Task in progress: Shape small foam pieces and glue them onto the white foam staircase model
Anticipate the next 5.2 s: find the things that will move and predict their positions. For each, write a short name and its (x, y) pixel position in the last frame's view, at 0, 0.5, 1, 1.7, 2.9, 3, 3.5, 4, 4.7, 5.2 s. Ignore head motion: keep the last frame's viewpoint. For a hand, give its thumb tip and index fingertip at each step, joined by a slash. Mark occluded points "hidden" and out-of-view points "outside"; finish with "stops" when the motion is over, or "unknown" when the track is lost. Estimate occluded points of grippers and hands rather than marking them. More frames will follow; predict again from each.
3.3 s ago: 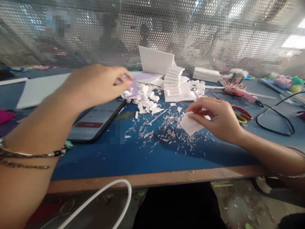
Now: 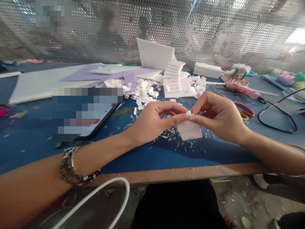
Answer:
small white foam piece: (189, 128) (191, 129) (189, 120) (186, 118) (193, 122) (193, 123) (190, 125) (190, 125) (188, 124) (187, 120)
left hand: (188, 117)/(189, 117) (188, 111)/(185, 113) (186, 109)/(186, 112) (186, 110)/(185, 116) (189, 115)/(191, 109) (189, 116)/(191, 107) (187, 115)/(191, 115) (190, 120)/(191, 119) (189, 114)/(188, 117) (186, 111)/(186, 116)
right hand: (188, 122)/(195, 115) (190, 120)/(185, 117) (196, 117)/(186, 112) (195, 120)/(185, 115) (197, 115)/(198, 118) (196, 116)/(199, 117) (194, 118)/(197, 118) (193, 123)/(199, 116) (193, 119)/(185, 116) (196, 120)/(185, 116)

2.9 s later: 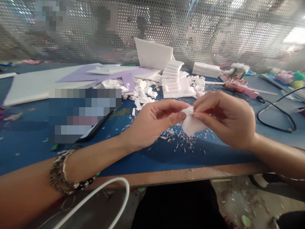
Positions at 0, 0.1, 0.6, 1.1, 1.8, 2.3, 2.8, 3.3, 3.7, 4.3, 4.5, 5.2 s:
small white foam piece: (192, 123) (192, 124) (189, 126) (189, 126) (186, 125) (186, 121) (188, 120) (185, 117) (187, 120) (191, 119) stops
left hand: (188, 116)/(190, 109) (188, 117)/(189, 108) (186, 115)/(190, 115) (188, 121)/(190, 119) (188, 114)/(187, 118) (185, 111)/(185, 116) (186, 113)/(185, 118) (185, 111)/(184, 117) (186, 114)/(185, 119) (189, 113)/(189, 114) (188, 115)/(190, 115) (186, 115)/(195, 111)
right hand: (196, 116)/(197, 119) (195, 117)/(198, 118) (193, 118)/(196, 119) (192, 123)/(198, 116) (192, 119)/(183, 116) (195, 120)/(184, 116) (197, 121)/(186, 116) (195, 119)/(185, 117) (193, 121)/(188, 117) (194, 114)/(193, 115) (194, 114)/(195, 115) (194, 114)/(196, 115)

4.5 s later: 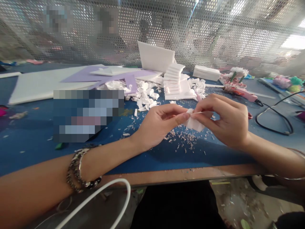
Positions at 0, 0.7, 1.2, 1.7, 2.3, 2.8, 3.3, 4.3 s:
small white foam piece: (193, 122) (194, 122) (193, 124) (192, 126) (188, 125) (190, 124) (189, 122) (200, 116)
left hand: (190, 116)/(192, 116) (188, 116)/(196, 112) (188, 121)/(201, 119) (190, 119)/(189, 126) (187, 114)/(184, 126) unknown
right hand: (195, 116)/(196, 116) (196, 115)/(198, 116) (194, 119)/(196, 122) (192, 122)/(196, 115) (192, 122)/(187, 118) (192, 118)/(190, 117) (190, 117)/(190, 114) (202, 110)/(198, 99)

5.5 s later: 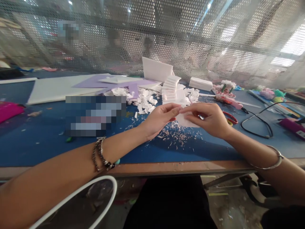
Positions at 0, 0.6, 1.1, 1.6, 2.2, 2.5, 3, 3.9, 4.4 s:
left hand: (182, 108)/(182, 110) (184, 110)/(185, 113) (183, 109)/(185, 113) (186, 112)/(187, 114) (187, 114)/(194, 117) (189, 115)/(196, 115) (187, 116)/(189, 112) stops
right hand: (187, 116)/(181, 113) (192, 119)/(185, 114) (191, 116)/(185, 112) (191, 116)/(190, 115) (189, 116)/(195, 117) (190, 116)/(195, 113) (193, 114)/(193, 113) stops

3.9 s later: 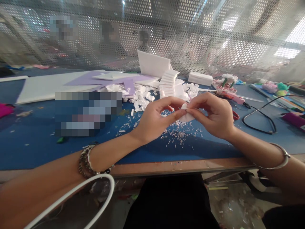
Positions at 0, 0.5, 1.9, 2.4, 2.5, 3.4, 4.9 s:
left hand: (187, 112)/(187, 107) (186, 111)/(187, 106) (183, 108)/(181, 111) (181, 107)/(180, 110) (181, 107)/(180, 110) (182, 108)/(181, 112) (187, 116)/(193, 112)
right hand: (188, 111)/(189, 110) (189, 109)/(190, 110) (192, 115)/(181, 112) (188, 116)/(180, 110) (189, 116)/(180, 110) (190, 114)/(181, 109) (188, 114)/(184, 110)

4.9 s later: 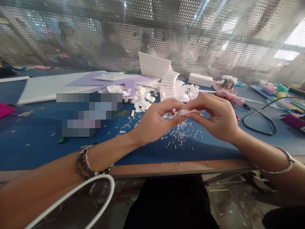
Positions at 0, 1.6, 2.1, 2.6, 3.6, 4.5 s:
right hand: (188, 115)/(184, 111) (190, 108)/(185, 105) (189, 108)/(185, 106) (188, 109)/(184, 106) (189, 110)/(187, 107) (191, 113)/(181, 109)

